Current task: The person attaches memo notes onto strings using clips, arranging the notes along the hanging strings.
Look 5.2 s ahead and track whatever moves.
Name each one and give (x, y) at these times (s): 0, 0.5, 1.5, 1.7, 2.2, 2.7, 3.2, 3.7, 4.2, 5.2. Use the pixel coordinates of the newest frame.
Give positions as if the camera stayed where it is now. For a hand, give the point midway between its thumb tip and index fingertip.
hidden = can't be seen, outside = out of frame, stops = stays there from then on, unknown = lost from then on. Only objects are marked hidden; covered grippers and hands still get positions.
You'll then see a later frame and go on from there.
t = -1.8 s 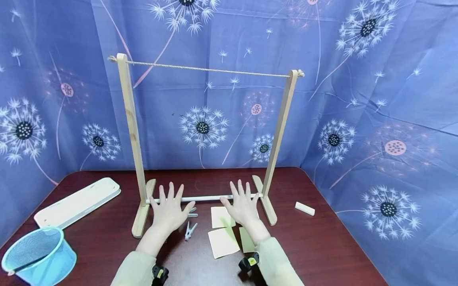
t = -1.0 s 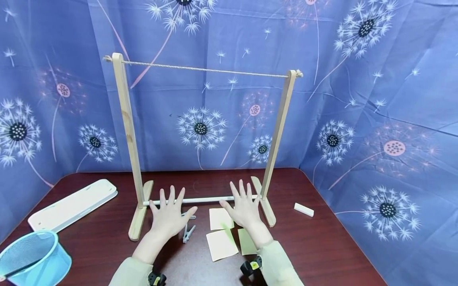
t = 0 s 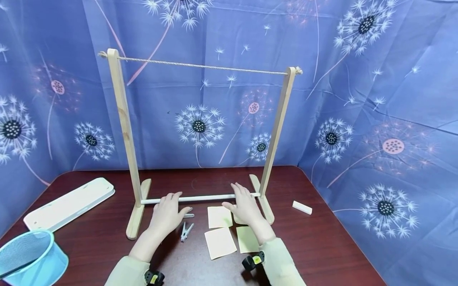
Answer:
yellow memo note: (238, 219) (238, 219) (238, 219) (244, 214) (244, 215) (245, 213) (246, 212) (245, 212) (245, 213) (244, 203)
gray plastic clip: (188, 214) (188, 214) (188, 214) (188, 214) (188, 214) (188, 214) (189, 211) (189, 211) (189, 211) (196, 204)
left hand: (187, 200) (191, 209) (194, 212) (194, 213) (193, 214) (194, 214) (194, 214) (193, 214) (193, 214) (201, 205)
right hand: (230, 193) (235, 195) (246, 209) (246, 210) (246, 210) (247, 207) (249, 202) (250, 206) (251, 208) (251, 202)

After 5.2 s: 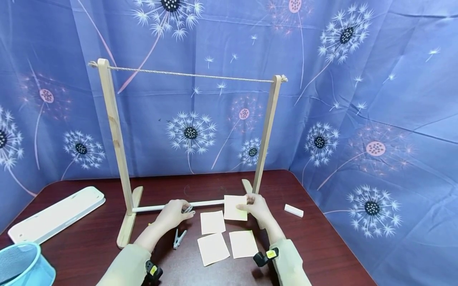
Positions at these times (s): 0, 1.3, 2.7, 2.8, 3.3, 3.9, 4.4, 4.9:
yellow memo note: (235, 207) (243, 160) (249, 102) (250, 102) (249, 104) stops
gray plastic clip: (188, 210) (223, 158) (258, 66) (258, 67) (253, 65) (255, 68) (256, 72) (255, 78)
left hand: (194, 211) (230, 155) (263, 59) (263, 60) (258, 58) (261, 58) (263, 62) (261, 68)
right hand: (243, 207) (247, 156) (256, 97) stops

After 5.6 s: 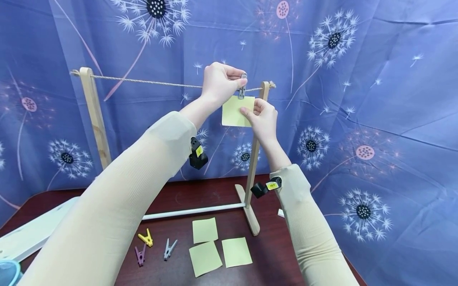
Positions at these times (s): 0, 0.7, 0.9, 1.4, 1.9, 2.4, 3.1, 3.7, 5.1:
yellow memo note: (238, 111) (237, 109) (237, 109) (236, 107) (237, 101) stops
left hand: (248, 76) (248, 79) (248, 79) (250, 76) (249, 74) (242, 75) (209, 121) (182, 188) (152, 227)
right hand: (245, 105) (245, 103) (245, 104) (245, 113) (239, 126) (233, 141) (223, 171) (217, 195) (219, 215)

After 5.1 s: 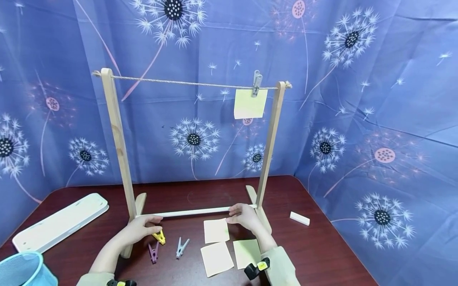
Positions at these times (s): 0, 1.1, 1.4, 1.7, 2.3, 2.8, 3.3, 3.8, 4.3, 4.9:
yellow plastic clip: (160, 237) (160, 237) (160, 237) (159, 236) (164, 235) (165, 232) (168, 227) (167, 221) (164, 218) (163, 216)
left hand: (165, 225) (160, 231) (160, 232) (161, 234) (163, 235) (165, 231) (167, 224) (165, 220) (163, 213) (161, 211)
right hand: (231, 216) (228, 223) stops

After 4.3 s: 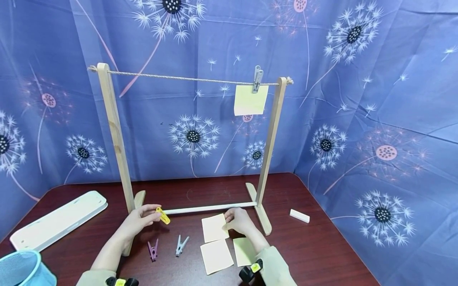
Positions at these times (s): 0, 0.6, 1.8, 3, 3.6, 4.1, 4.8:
yellow memo note: (215, 228) (214, 227) (214, 209) (215, 151) (219, 121) (217, 105) (218, 101)
yellow plastic clip: (163, 215) (162, 214) (167, 203) (191, 138) (202, 102) (210, 64) (222, 62)
left hand: (162, 211) (161, 209) (167, 197) (193, 133) (205, 97) (214, 58) (227, 57)
right hand: (226, 225) (226, 222) (224, 204) (228, 148) (233, 119) (233, 102) (233, 98)

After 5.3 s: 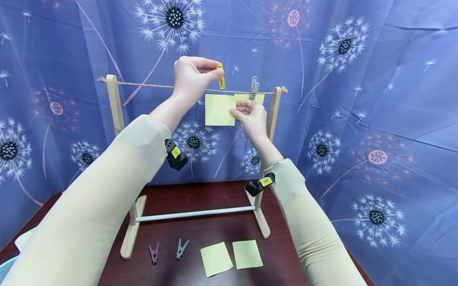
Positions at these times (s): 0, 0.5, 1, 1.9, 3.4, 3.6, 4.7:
yellow plastic clip: (220, 76) (221, 81) (220, 87) stops
left hand: (224, 67) (225, 70) (225, 77) (225, 82) (222, 80) (214, 82) (171, 171)
right hand: (234, 107) (235, 107) (235, 107) (233, 107) (231, 124) (232, 130) (234, 181)

